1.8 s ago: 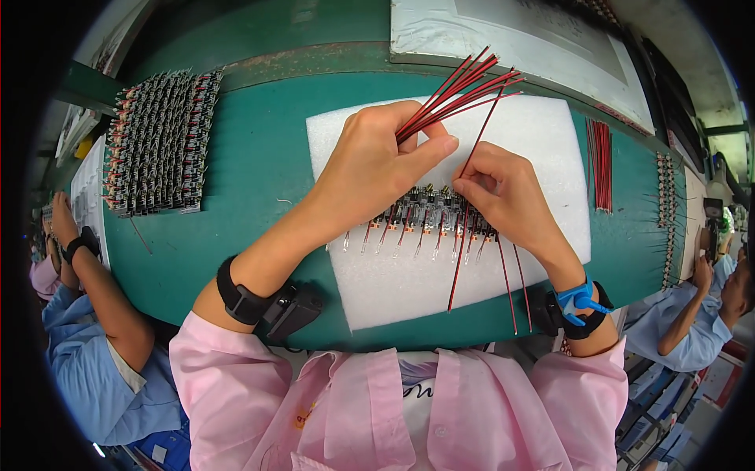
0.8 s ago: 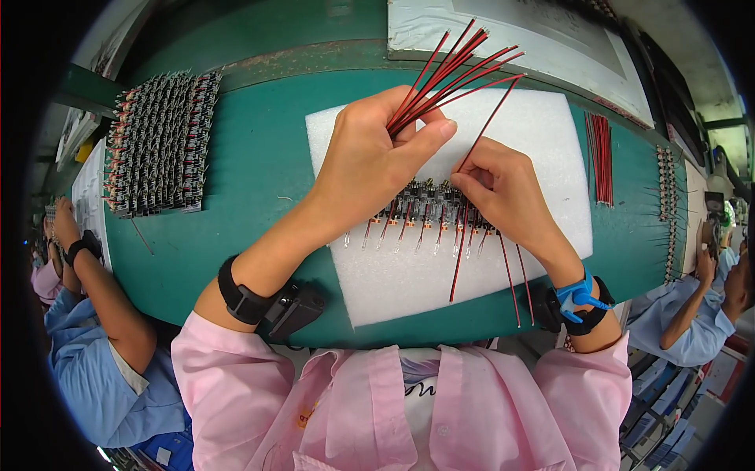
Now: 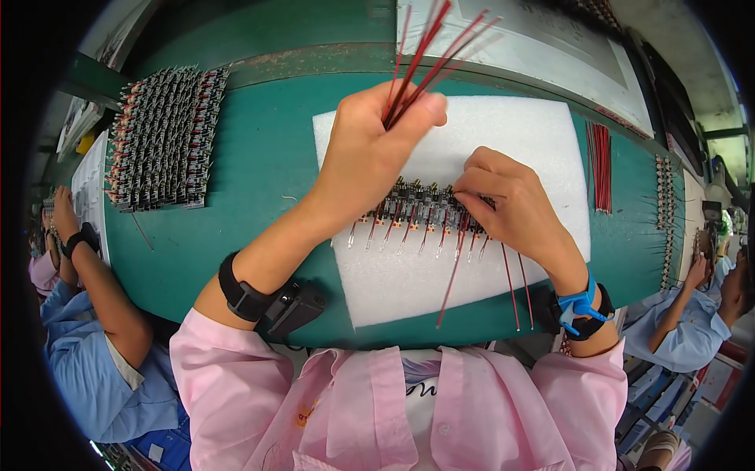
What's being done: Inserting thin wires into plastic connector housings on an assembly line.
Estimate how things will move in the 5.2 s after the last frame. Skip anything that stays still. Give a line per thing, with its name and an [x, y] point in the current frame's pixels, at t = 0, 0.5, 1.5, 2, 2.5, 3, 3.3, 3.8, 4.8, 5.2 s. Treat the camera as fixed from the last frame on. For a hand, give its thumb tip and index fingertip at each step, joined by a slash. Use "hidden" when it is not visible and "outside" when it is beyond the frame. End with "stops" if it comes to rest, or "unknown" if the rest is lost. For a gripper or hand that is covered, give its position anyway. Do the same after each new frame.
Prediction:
bundle of red and black wires: [415, 75] [429, 92] [440, 102] [462, 142] [445, 134] [423, 94] [419, 95] [412, 92] stops
thin red and black wire: hidden [444, 83] [507, 72] [519, 99] [507, 101] [469, 113] stops
left hand: [434, 97]/[429, 123] [447, 90]/[475, 113] [462, 149]/[458, 162] [449, 159]/[445, 161] [439, 158]/[428, 159] [433, 124]/[411, 142] [436, 122]/[416, 139] [436, 121]/[423, 126] [432, 113]/[419, 124] [434, 115]/[420, 128]
right hand: [470, 197]/[465, 188] [455, 153]/[456, 161] [476, 131]/[473, 141] [465, 149]/[461, 151] [458, 162]/[459, 163] [446, 181]/[457, 181] stops

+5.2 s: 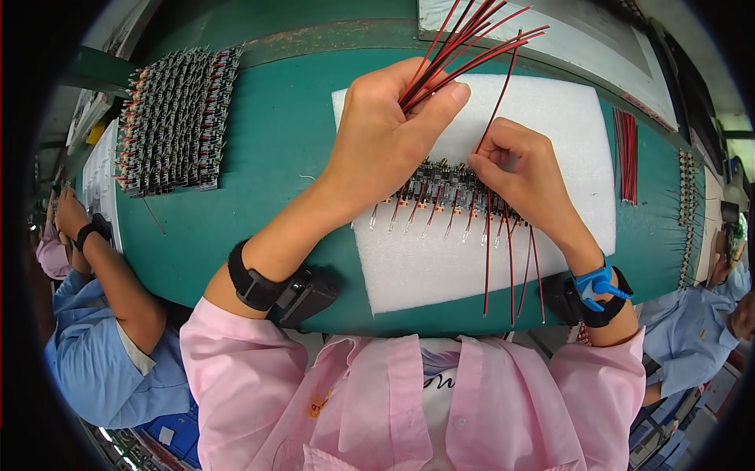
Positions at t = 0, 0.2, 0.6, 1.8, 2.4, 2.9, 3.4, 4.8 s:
bundle of red and black wires: [442, 61] [444, 62] [417, 51] [450, 67] [472, 79] [467, 83] [476, 97] [412, 34]
thin red and black wire: [503, 92] [504, 97] [508, 117] [523, 159] [588, 79] [556, 71] [557, 83] hidden
left hand: [464, 90]/[449, 104] [463, 89]/[449, 101] [455, 76]/[441, 90] [402, 64]/[443, 31] [496, 139]/[485, 134] [488, 143]/[478, 138] [477, 139]/[459, 145] [459, 64]/[425, 93]
right hand: [477, 162]/[488, 160] [477, 162]/[488, 161] [475, 165]/[478, 161] [556, 252]/[568, 239] [514, 126]/[514, 129] [503, 126]/[508, 135] [489, 139]/[491, 136] unknown

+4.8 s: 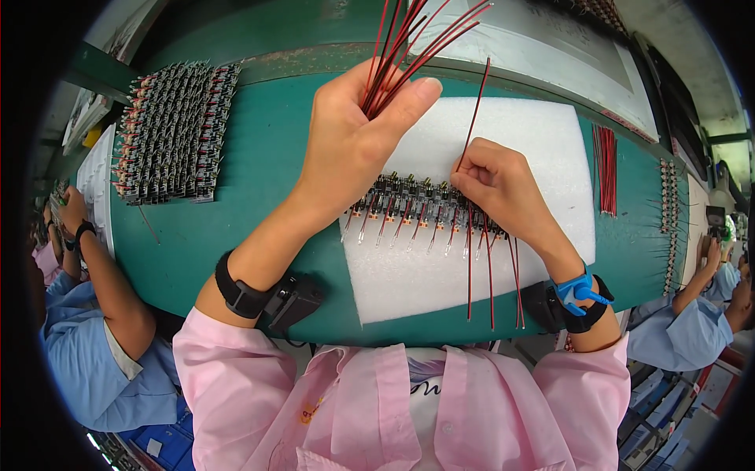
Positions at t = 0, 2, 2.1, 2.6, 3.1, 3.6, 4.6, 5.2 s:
bundle of red and black wires: [394, 61] [334, 52] [332, 52] [313, 57] [319, 56] [330, 58] [372, 76] [407, 68]
thin red and black wire: hidden [482, 123] [482, 123] [478, 129] [473, 150] [486, 135] [440, 237] [437, 245]
left hand: [436, 88]/[405, 116] [383, 47]/[362, 116] [381, 46]/[361, 118] [355, 37]/[359, 129] [362, 39]/[365, 133] [370, 44]/[368, 131] [396, 61]/[401, 111] [440, 58]/[471, 92]

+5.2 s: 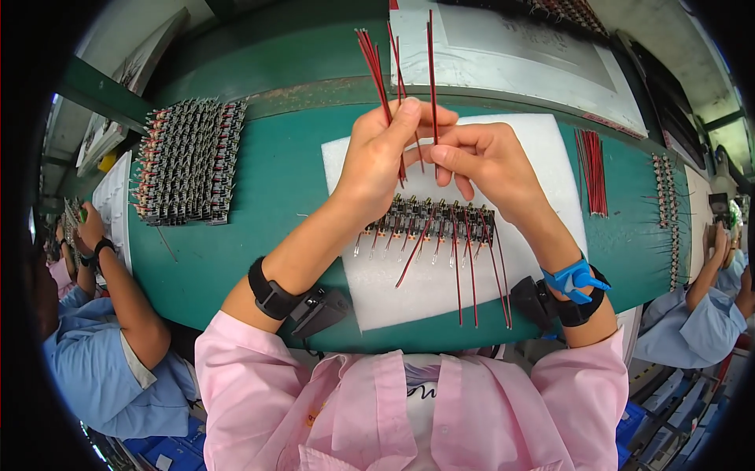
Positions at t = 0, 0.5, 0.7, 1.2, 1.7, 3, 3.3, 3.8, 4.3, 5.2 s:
bundle of red and black wires: [385, 100] [383, 96] [364, 108] [404, 116] [413, 128] [359, 97] [338, 107] stops
thin red and black wire: [433, 92] [430, 87] [446, 90] [463, 87] [463, 91] [432, 133] [436, 136] [436, 138] [439, 144] [440, 147]
left hand: [411, 88]/[443, 115] [410, 116]/[405, 127] [389, 105]/[390, 124] [430, 141]/[421, 157] [427, 153]/[416, 163] [389, 106]/[361, 153] [375, 99]/[347, 146] [372, 99]/[348, 143] [366, 96]/[346, 145] unknown
right hand: [435, 152]/[433, 162] [432, 147]/[433, 165] [438, 142]/[438, 160] [439, 136]/[443, 150] [437, 141]/[442, 153] [433, 193]/[439, 195] stops

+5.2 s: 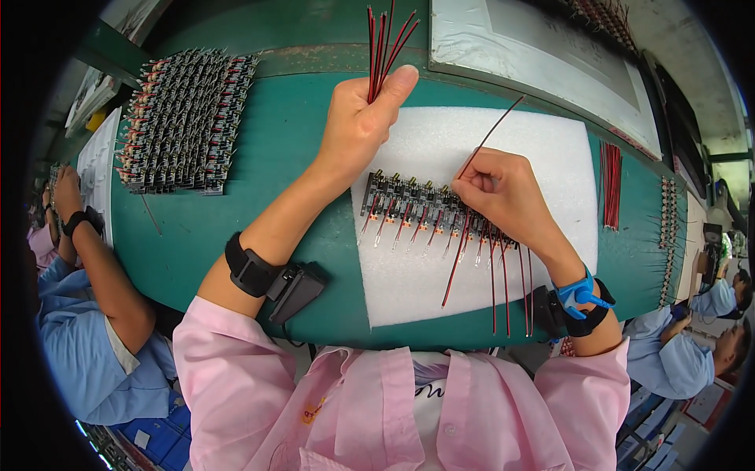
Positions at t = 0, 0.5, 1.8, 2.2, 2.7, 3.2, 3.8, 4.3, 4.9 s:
bundle of red and black wires: [377, 70] [379, 71] [389, 72] [392, 69] [421, 74] [429, 94] [421, 99] [422, 108] [404, 93]
thin red and black wire: [486, 138] [487, 140] [439, 260] stops
thin red and black wire: hidden hidden hidden hidden [465, 74] [508, 76] [506, 87] [502, 89] [508, 92]

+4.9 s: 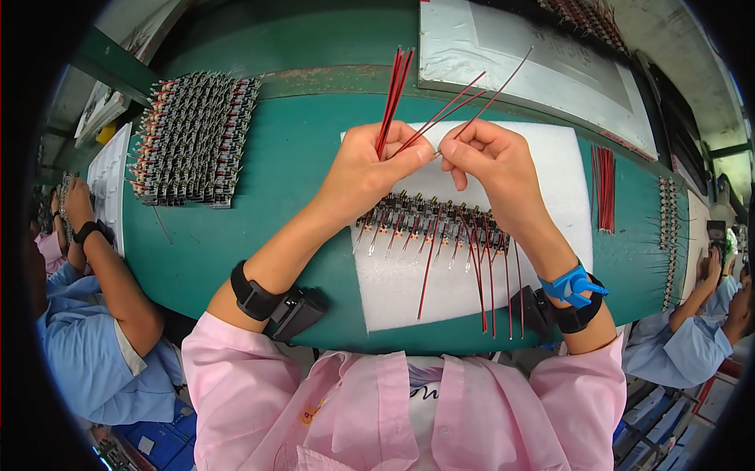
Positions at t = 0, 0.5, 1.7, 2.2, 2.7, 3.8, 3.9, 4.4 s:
bundle of red and black wires: [390, 112] [372, 105] hidden hidden hidden hidden hidden [359, 100]
thin red and black wire: [487, 105] [451, 117] [447, 126] [449, 125] [444, 127] [438, 134] [438, 140] [429, 200]
left hand: [430, 149]/[425, 157] [410, 119]/[389, 145] unknown
right hand: [445, 145]/[448, 155] [433, 182]/[443, 186] [435, 192]/[444, 193] [437, 192]/[445, 193] [436, 191]/[445, 192] [435, 192]/[438, 189] [435, 193]/[437, 189] [440, 201]/[438, 195]

